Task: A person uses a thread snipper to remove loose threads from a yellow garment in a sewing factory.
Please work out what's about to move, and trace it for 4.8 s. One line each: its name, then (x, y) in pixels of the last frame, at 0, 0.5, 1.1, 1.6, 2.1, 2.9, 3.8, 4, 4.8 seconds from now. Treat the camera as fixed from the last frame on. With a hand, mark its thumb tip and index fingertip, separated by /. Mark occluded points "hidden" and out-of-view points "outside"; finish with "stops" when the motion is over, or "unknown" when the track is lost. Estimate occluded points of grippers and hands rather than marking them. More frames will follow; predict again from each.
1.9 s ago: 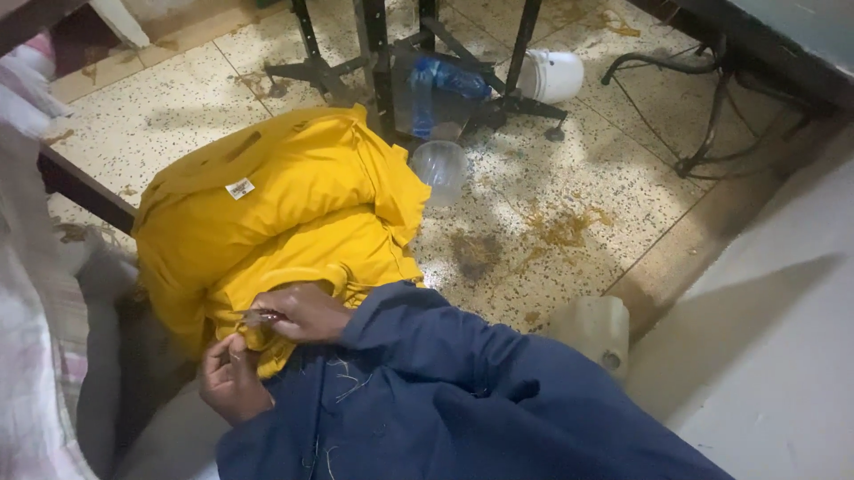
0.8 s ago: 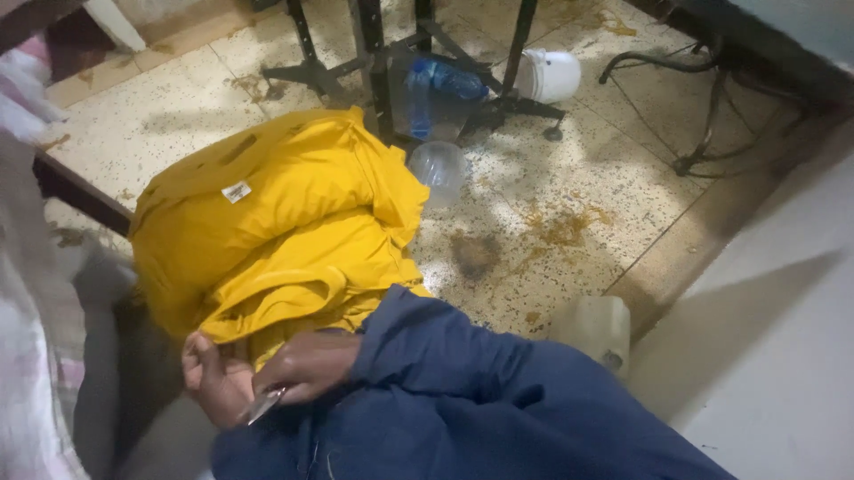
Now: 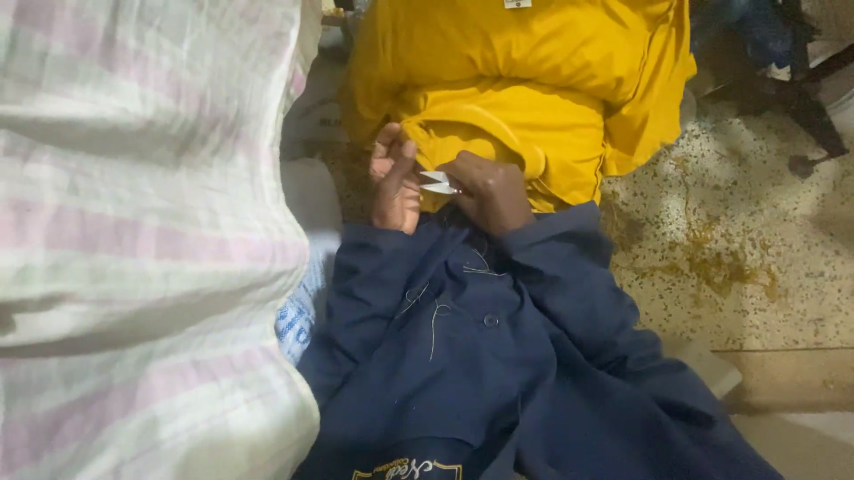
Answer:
metal thread snipper: (442, 184) (446, 157) (439, 207) (457, 155) (453, 174) (460, 173) (473, 194) (463, 224) (462, 221)
left hand: (408, 144)/(395, 125) (426, 156)/(407, 137) (419, 152)/(401, 128) (419, 152)/(418, 143) (415, 151)/(422, 149) (423, 159)/(424, 150) (405, 158)/(402, 154) (396, 156)/(392, 153) (404, 159)/(418, 158)
right hand: (451, 187)/(447, 179) (435, 156)/(441, 144) (422, 212)/(424, 189) (445, 169)/(461, 150) (447, 183)/(457, 166) (449, 183)/(463, 174) (451, 198)/(450, 197) (437, 242)/(440, 239) (431, 222)/(429, 222)

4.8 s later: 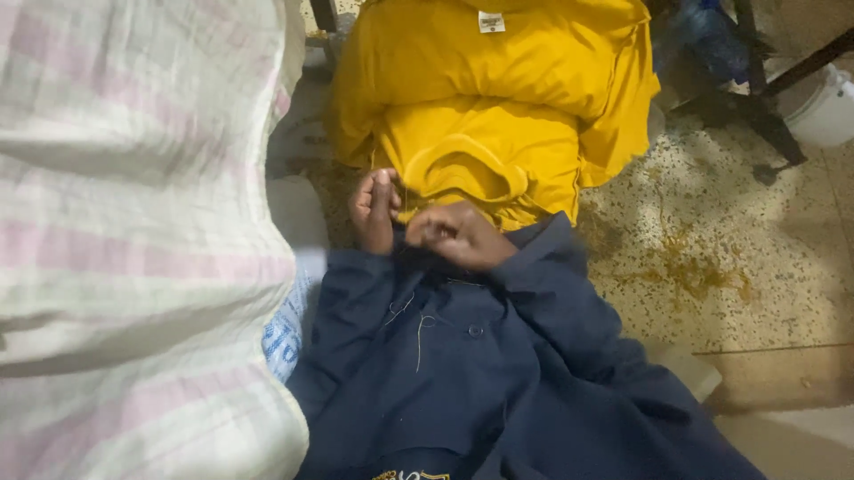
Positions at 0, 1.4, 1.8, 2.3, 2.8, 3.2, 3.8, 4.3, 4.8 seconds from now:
metal thread snipper: (440, 232) (443, 177) (444, 162) (444, 167) (442, 175) (420, 189) (419, 190) (417, 197) (492, 174)
yellow T-shirt: (478, 136) (459, 138) (470, 135) stops
left hand: (383, 174)/(397, 173) (380, 192)/(388, 182) (341, 189)/(354, 190) (410, 186)/(409, 186) (392, 203)/(402, 211) (394, 204)/(403, 213) (398, 204)/(407, 213) (394, 204)/(402, 213) (357, 206)/(355, 199)
right hand: (410, 234)/(408, 234) (420, 182)/(417, 170) (426, 174)/(427, 179) (425, 177)/(423, 177) (421, 178)/(426, 165) (421, 202)/(428, 180) (422, 201)/(426, 185) (422, 207)/(430, 200) (478, 191)/(492, 168)

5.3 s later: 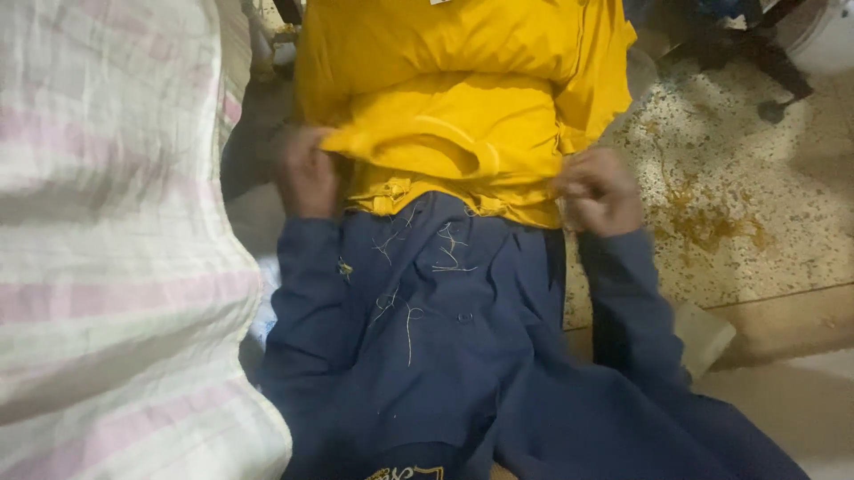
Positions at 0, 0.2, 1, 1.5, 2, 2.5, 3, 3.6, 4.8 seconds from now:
metal thread snipper: (576, 189) (638, 160) (655, 85) (665, 41) (578, 180) (564, 178) (529, 184) (516, 194) (505, 190)
yellow T-shirt: (451, 120) (460, 111) (441, 2) (456, 16) stops
yellow T-shirt: (451, 189) (451, 189) (451, 189) (451, 189) (451, 189) (452, 122) (458, 121) (496, 121) (455, 110)
left hand: (317, 154)/(329, 134) (303, 145)/(315, 124) (294, 42)/(298, 58) (301, 50)/(273, 29) (484, 188)/(482, 168) (489, 176)/(492, 159) (484, 185)/(488, 160) (490, 192)/(500, 172) (475, 173)/(482, 177)
right hand: (560, 178)/(564, 171) (615, 141)/(620, 144) outside (648, 43)/(657, 25) (558, 172)/(563, 164) (545, 179)/(548, 171) (496, 187)/(510, 153) (516, 194)/(510, 181) (503, 202)/(515, 188)

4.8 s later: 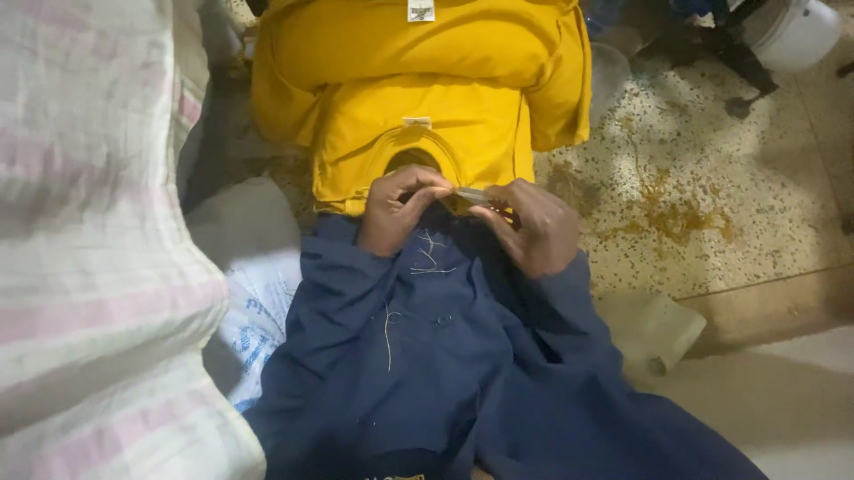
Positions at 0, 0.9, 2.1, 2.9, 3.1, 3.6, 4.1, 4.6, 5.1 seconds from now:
metal thread snipper: (478, 199) (483, 206) (484, 207) (514, 209) (526, 210) (503, 184) (477, 178) (482, 180) (487, 179)
yellow T-shirt: (422, 123) (421, 130) (438, 130) (458, 122) (451, 121) (444, 115) (387, 125) (387, 126) (387, 119)
left hand: (447, 183)/(453, 186) (451, 198)/(452, 195) (452, 184)/(453, 181) (473, 169)/(484, 167) (463, 156)/(473, 153) (465, 143)/(464, 145) (449, 153)/(454, 155) (440, 147)/(446, 150) (431, 133)/(439, 135)
right hand: (475, 211)/(488, 196) (481, 216)/(492, 204) (471, 203)/(486, 188) (489, 200)/(488, 196) (500, 203)/(508, 185) (494, 201)/(515, 189) (471, 195)/(486, 176) (473, 194)/(493, 170) (477, 196)/(499, 170)

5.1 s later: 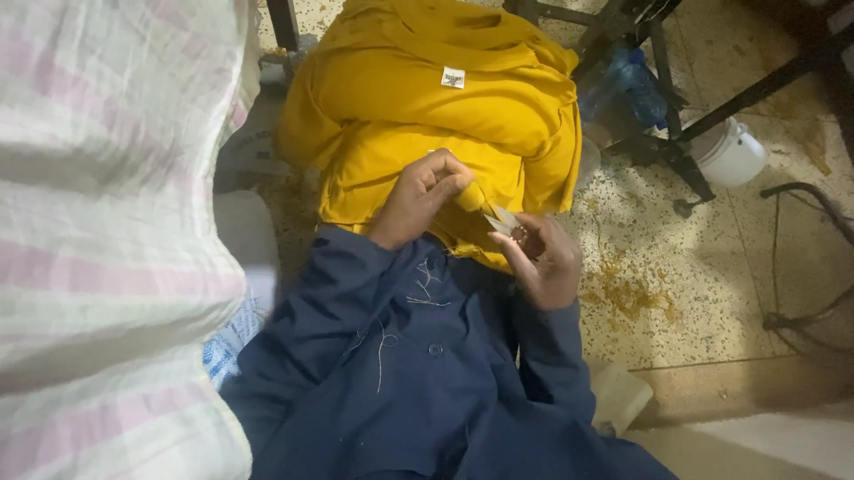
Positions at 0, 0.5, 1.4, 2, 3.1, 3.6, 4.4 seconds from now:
metal thread snipper: (504, 223) (484, 211) (573, 225) (496, 214) (513, 218) (509, 210) (486, 228)
yellow T-shirt: (430, 155) (433, 160) (438, 164) (440, 167) (454, 171) (457, 173) (459, 177)
left hand: (467, 174)/(472, 177) (464, 183)/(466, 177) (455, 179)/(457, 176) (451, 187)/(454, 184) (473, 233)/(470, 237) (472, 202)/(469, 213) (473, 199)/(473, 211)
right hand: (493, 236)/(517, 217) (474, 219)/(490, 204) (553, 215)/(543, 232) (472, 212)/(473, 204) (483, 219)/(484, 215) (487, 212)/(489, 212) (481, 234)/(492, 226)

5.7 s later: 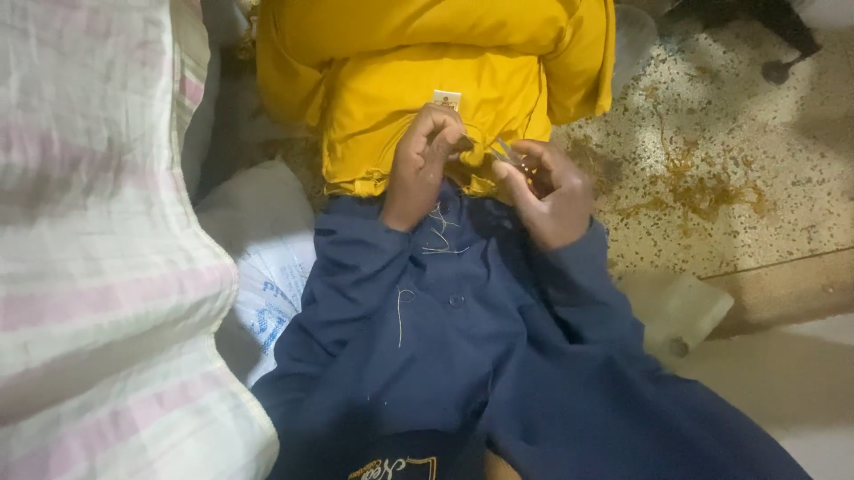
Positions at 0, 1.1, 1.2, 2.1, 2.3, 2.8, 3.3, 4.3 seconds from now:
metal thread snipper: (511, 159) (520, 128) (530, 125) (509, 152) (506, 147) (501, 150) (517, 145) (480, 178)
left hand: (451, 126)/(460, 140) (444, 145)/(448, 128) (478, 151)/(488, 125) (485, 132)/(484, 135) (484, 135)/(483, 137) (484, 138)/(484, 137) (479, 158)/(486, 144) (432, 148)/(443, 149)
right hand: (492, 170)/(509, 145) (496, 144)/(495, 146) (503, 141)/(504, 143) (498, 163)/(521, 148) (497, 158)/(518, 145) (496, 161)/(514, 150) (486, 160)/(499, 142) (471, 169)/(472, 155)

